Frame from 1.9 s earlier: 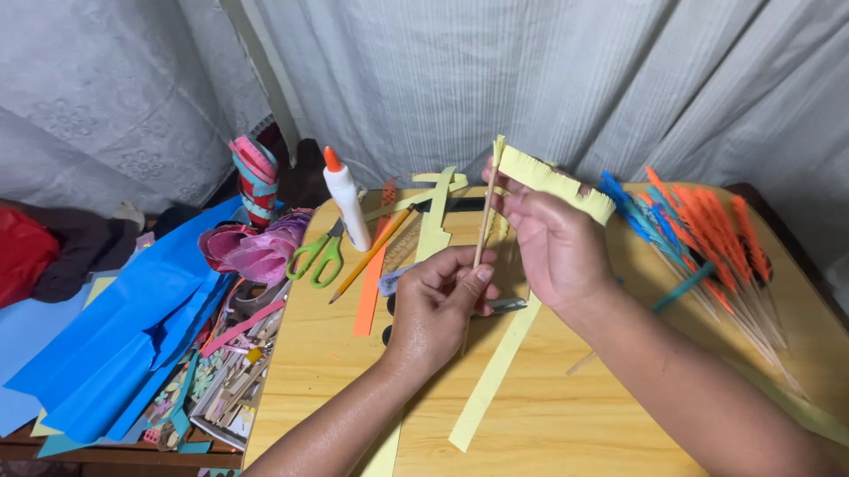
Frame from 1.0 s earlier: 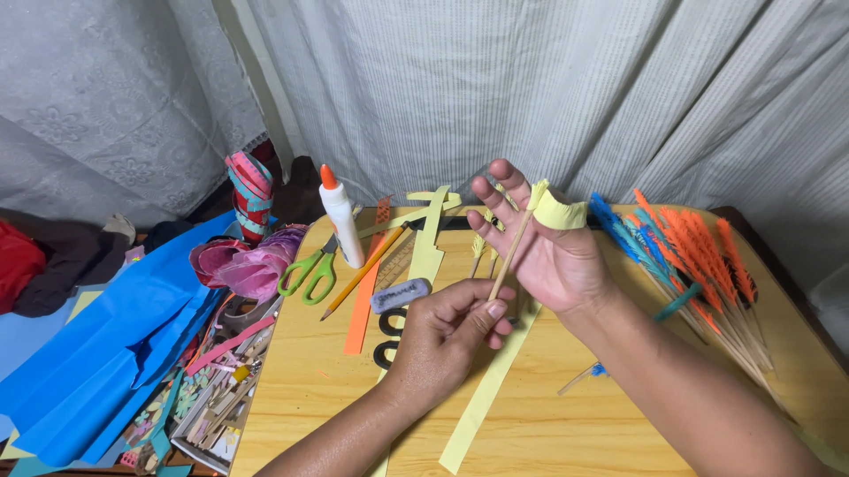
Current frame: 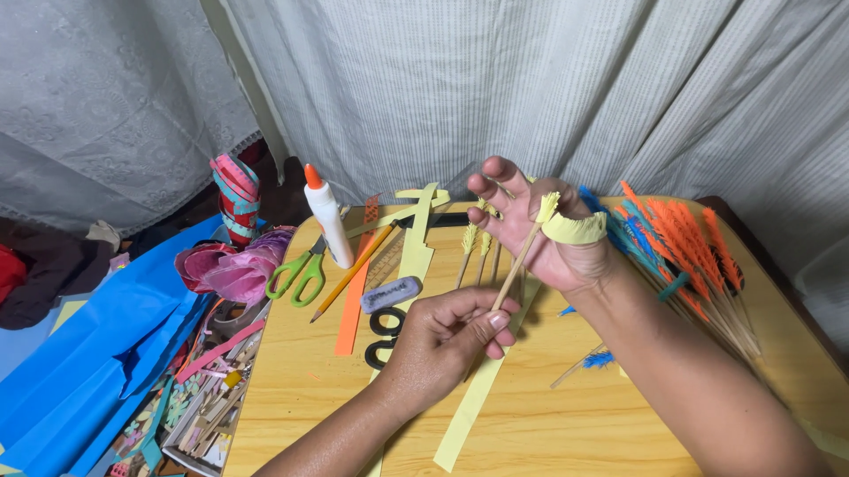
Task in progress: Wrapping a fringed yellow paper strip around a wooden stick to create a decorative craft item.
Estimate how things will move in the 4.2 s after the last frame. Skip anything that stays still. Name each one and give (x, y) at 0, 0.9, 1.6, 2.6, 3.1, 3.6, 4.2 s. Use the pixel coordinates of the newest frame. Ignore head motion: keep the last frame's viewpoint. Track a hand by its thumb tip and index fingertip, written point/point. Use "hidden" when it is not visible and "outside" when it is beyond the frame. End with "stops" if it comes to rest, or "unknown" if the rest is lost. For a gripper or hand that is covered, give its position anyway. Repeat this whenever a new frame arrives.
wooden stick: (519, 262) (504, 262) (506, 258) (505, 258) (498, 257) (496, 258) (503, 255)
fringed yellow paper strip: (574, 229) (567, 228) (576, 219) (575, 218) (573, 218) (573, 206) (579, 222)
left hand: (506, 315)/(520, 309) (498, 308)/(504, 305) (494, 309)/(509, 300) (500, 314)/(508, 300) (499, 310)/(500, 313) (489, 305)/(509, 287) (490, 303)/(504, 299)
right hand: (554, 189)/(543, 214) (526, 207)/(537, 213) (531, 199)/(537, 207) (512, 206)/(530, 212) (513, 205)/(533, 210) (510, 197)/(528, 195) (532, 190)/(544, 207)

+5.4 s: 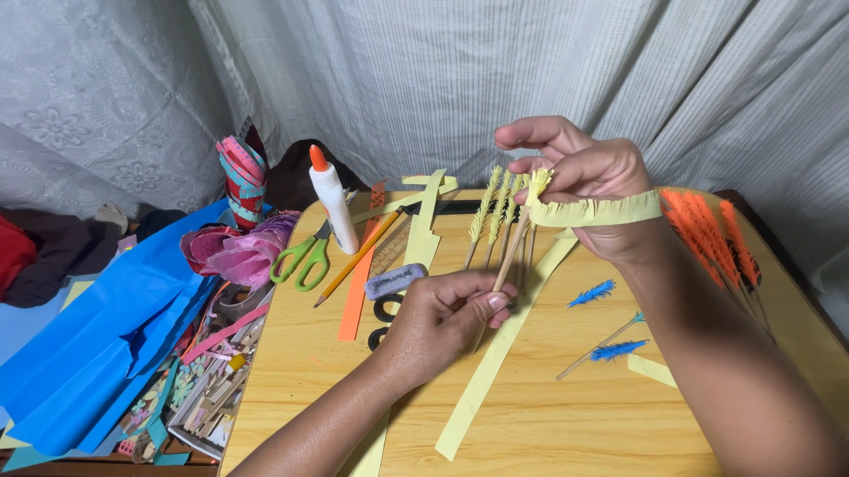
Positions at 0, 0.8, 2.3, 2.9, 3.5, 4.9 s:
wooden stick: (512, 249) (503, 239) (495, 236) (506, 246) (498, 248) (503, 237)
fringed yellow paper strip: (597, 212) (592, 204) (621, 262) (622, 239) (609, 240) (615, 226)
left hand: (504, 298)/(516, 293) (501, 290)/(505, 288) (493, 285)/(499, 294) (501, 294)/(504, 307) (502, 292)/(479, 314) (487, 279)/(500, 283)
right hand: (540, 205)/(531, 197) (520, 199)/(529, 193) (552, 184)/(524, 170) (538, 200)/(537, 196) (523, 209)/(525, 205) (534, 191)/(532, 184)

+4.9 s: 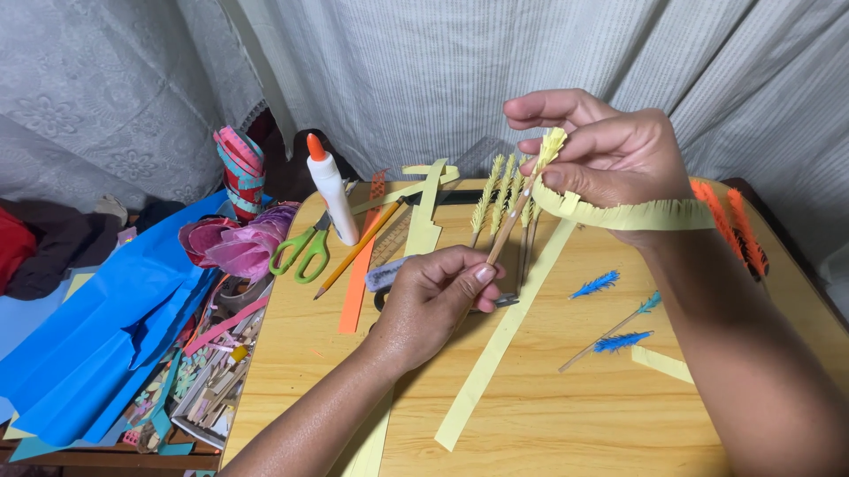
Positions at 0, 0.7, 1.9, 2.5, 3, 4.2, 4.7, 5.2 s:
wooden stick: (507, 228) (499, 221) (499, 221) (497, 222) (497, 219) (488, 222) stops
fringed yellow paper strip: (624, 216) (598, 210) (601, 198) (597, 202) (593, 216) (583, 235) (584, 243) (587, 241)
left hand: (490, 270)/(503, 275) (486, 264)/(493, 270) (489, 269)/(500, 270) (491, 270)/(501, 270) (493, 272)/(495, 267) (490, 267)/(483, 279) (491, 268)/(496, 272) (491, 271)/(505, 260)
right hand: (540, 181)/(537, 173) (531, 158)/(528, 155) (526, 153)/(523, 151) (525, 150)/(522, 152) (524, 155)/(519, 152) (512, 174)/(513, 163) (509, 181)/(510, 162) (506, 184)/(515, 165)

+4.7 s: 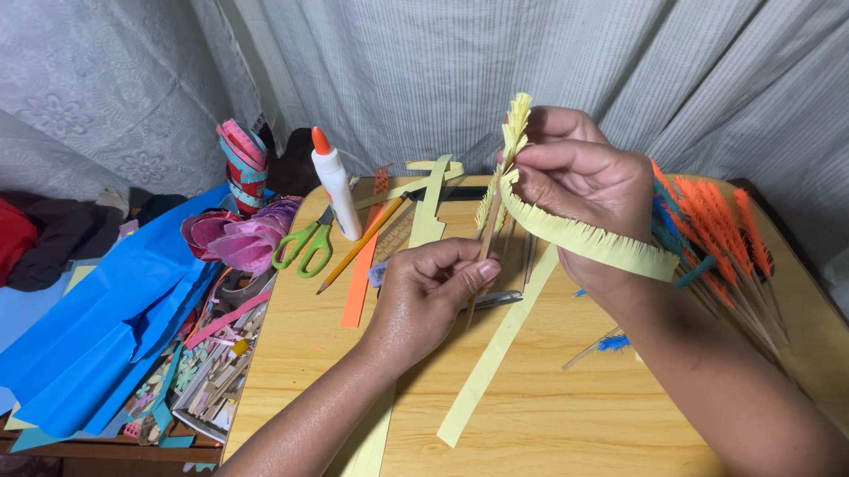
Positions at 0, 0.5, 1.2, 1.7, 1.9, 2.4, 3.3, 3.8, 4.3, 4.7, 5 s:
wooden stick: (492, 216) (497, 220) (501, 226) (495, 217) (498, 218) (508, 224) (499, 219) (497, 218) (494, 212) (502, 218) (507, 222)
fringed yellow paper strip: (590, 240) (593, 238) (590, 240) (602, 248) (600, 223) (604, 189) (600, 180) (596, 178) (589, 183) (596, 183) (597, 181)
left hand: (494, 265)/(500, 269) (495, 267)/(509, 256) (506, 278)/(522, 254) (490, 267)/(512, 247) (495, 270)/(516, 249) (502, 276)/(528, 259) (497, 274)/(519, 273) (498, 269)/(513, 278) (490, 264)/(505, 271) (495, 269)/(509, 273) (499, 274)/(513, 278)
right hand: (515, 177)/(517, 157) (512, 180)/(521, 160) (508, 184)/(515, 168) (532, 182)/(516, 166) (542, 172)/(530, 163) (541, 160)/(544, 181) (529, 151)/(518, 135) (534, 152)/(520, 167) (519, 156)/(516, 156) (529, 159)/(531, 158) (527, 173)/(542, 170)

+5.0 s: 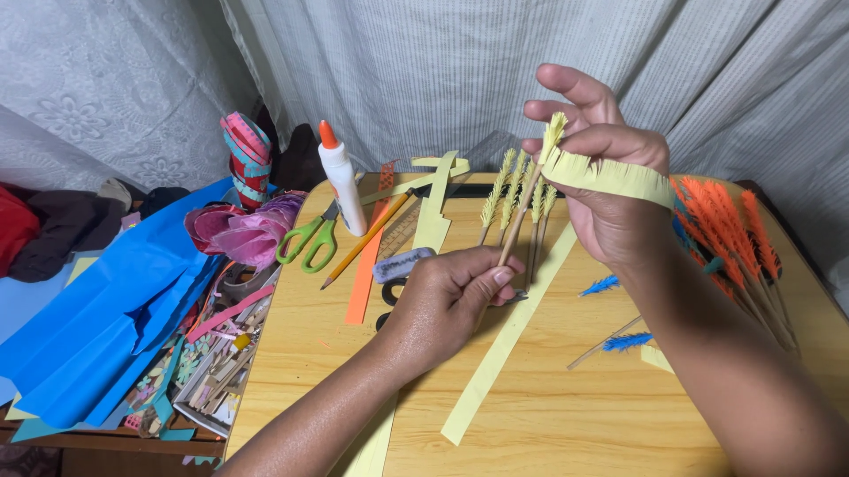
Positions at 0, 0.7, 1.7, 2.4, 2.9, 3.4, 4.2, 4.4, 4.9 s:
wooden stick: (517, 219) (518, 224) (545, 238) (534, 235) (522, 232) (514, 230) (510, 219) stops
fringed yellow paper strip: (612, 178) (607, 155) (630, 197) (635, 202) (625, 205) (609, 212) (606, 212) (600, 198) (597, 200)
left hand: (509, 271)/(522, 275) (513, 278)/(532, 281) (524, 290)/(536, 301) (517, 285)/(529, 293) (513, 277)/(506, 300) (511, 276)/(504, 297) (515, 275)/(503, 290) (516, 274)/(485, 295) (517, 275)/(472, 294)
right hand: (540, 169)/(556, 166) (582, 142)/(559, 160) (585, 170)/(577, 188) (574, 177)/(575, 175) (561, 177)/(567, 179) (546, 169)/(546, 165) (540, 157)/(545, 151) (537, 156)/(550, 153) (535, 160)/(551, 156)

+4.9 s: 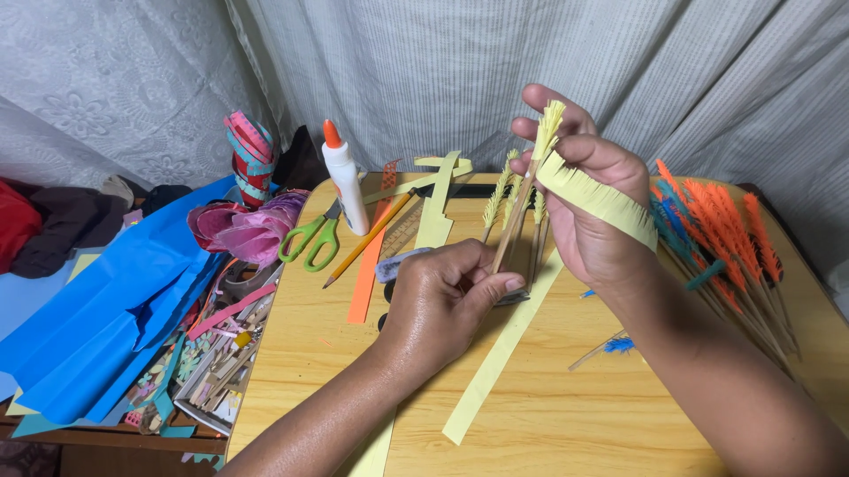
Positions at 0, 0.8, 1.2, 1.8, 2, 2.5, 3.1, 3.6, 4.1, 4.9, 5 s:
wooden stick: (512, 220) (523, 216) (515, 211) (512, 215) (510, 216) (514, 218) (525, 206) (531, 207) (503, 191) (498, 197) (496, 199)
fringed yellow paper strip: (601, 201) (614, 193) (600, 215) (601, 221) (600, 222) (608, 208) (610, 169) (622, 192) (603, 183) (593, 182) (595, 181)
left hand: (520, 276)/(474, 295) (512, 273)/(530, 259) (500, 261)/(515, 263) (497, 258)/(509, 261) (495, 257)/(505, 262) (502, 259)/(513, 254) (497, 252)/(511, 237) (497, 254)/(505, 229) (469, 234)/(473, 212) (477, 240)/(477, 254) (479, 241)/(481, 255)
right hand: (539, 161)/(555, 157) (549, 148)/(561, 148) (534, 160)/(542, 150) (539, 165)/(543, 163) (540, 171)/(543, 165) (540, 163)/(545, 160) (574, 163)/(540, 146) (604, 133)/(555, 110) (540, 163)/(580, 80) (538, 169)/(581, 86) (537, 166)/(573, 94)

